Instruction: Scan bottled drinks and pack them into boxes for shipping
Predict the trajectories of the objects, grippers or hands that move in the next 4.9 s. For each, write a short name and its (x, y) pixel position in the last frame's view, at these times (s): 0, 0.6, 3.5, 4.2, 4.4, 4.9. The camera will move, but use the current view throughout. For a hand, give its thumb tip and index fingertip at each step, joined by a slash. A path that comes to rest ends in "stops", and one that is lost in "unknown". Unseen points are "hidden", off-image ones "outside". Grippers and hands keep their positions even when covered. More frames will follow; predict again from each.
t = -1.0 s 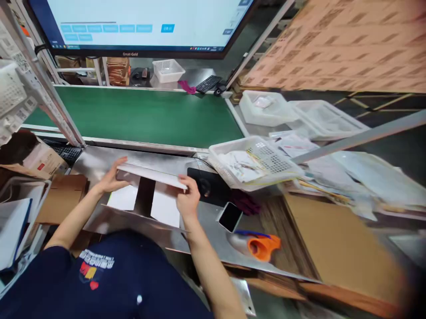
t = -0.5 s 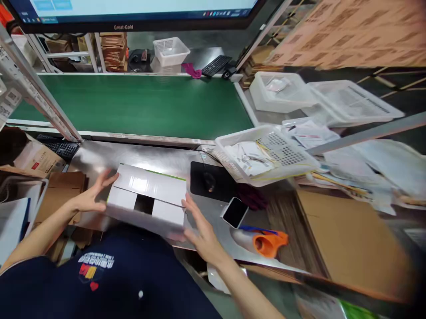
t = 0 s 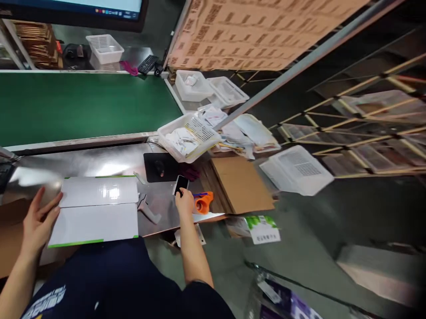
white cardboard box with green trim: (97, 210) (92, 211) (96, 220) (105, 218) (117, 214) (98, 219)
blue and orange tape dispenser: (202, 202) (203, 199) (99, 208) (76, 210) (79, 210) (76, 210)
left hand: (60, 206)/(43, 188) (64, 199)/(51, 190) (52, 195)/(52, 206) (62, 198)/(61, 208) (76, 202)/(79, 209) (53, 220)/(62, 191)
right hand: (179, 192)/(179, 188) (190, 194)/(193, 200) (102, 215)/(122, 211) (76, 214)/(101, 210) (78, 214)/(106, 208) (75, 213)/(100, 208)

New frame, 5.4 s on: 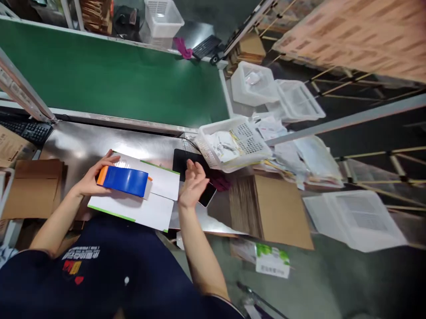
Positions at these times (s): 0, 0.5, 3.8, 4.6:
blue and orange tape dispenser: (124, 182) (125, 182) (187, 198) (192, 202)
left hand: (111, 196)/(114, 170) (114, 195)/(117, 167) (110, 187)/(120, 165) (120, 206)/(126, 167)
right hand: (210, 177)/(196, 163) (177, 170)/(175, 155) (183, 202)/(196, 209) (198, 206)/(202, 209)

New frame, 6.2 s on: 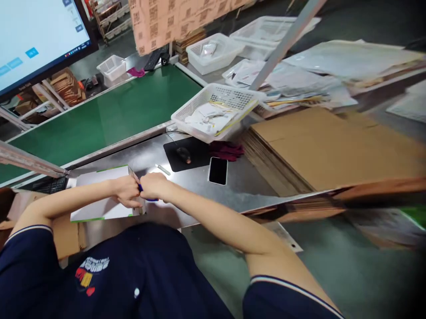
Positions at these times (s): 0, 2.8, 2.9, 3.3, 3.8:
blue and orange tape dispenser: (148, 190) hidden hidden (191, 164) (255, 180)
left hand: (140, 206)/(132, 199) (139, 195)/(133, 192) (139, 195)/(133, 192) (144, 202)/(135, 196) (149, 207)/(155, 199)

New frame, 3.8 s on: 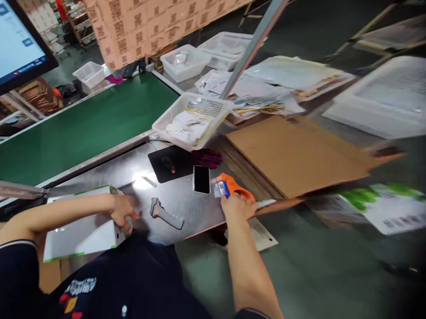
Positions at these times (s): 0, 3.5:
blue and orange tape dispenser: (233, 190) (291, 214)
left hand: (134, 232)/(140, 220) (273, 314)/(249, 269)
right hand: (227, 192)/(235, 196) outside

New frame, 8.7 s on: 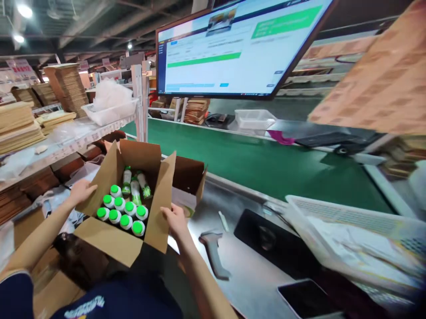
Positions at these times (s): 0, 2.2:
gray barcode scanner: (214, 253) (247, 225)
carton of green-capped bottles: (128, 202) (161, 171)
left hand: (96, 186)/(91, 193) (169, 153)/(168, 153)

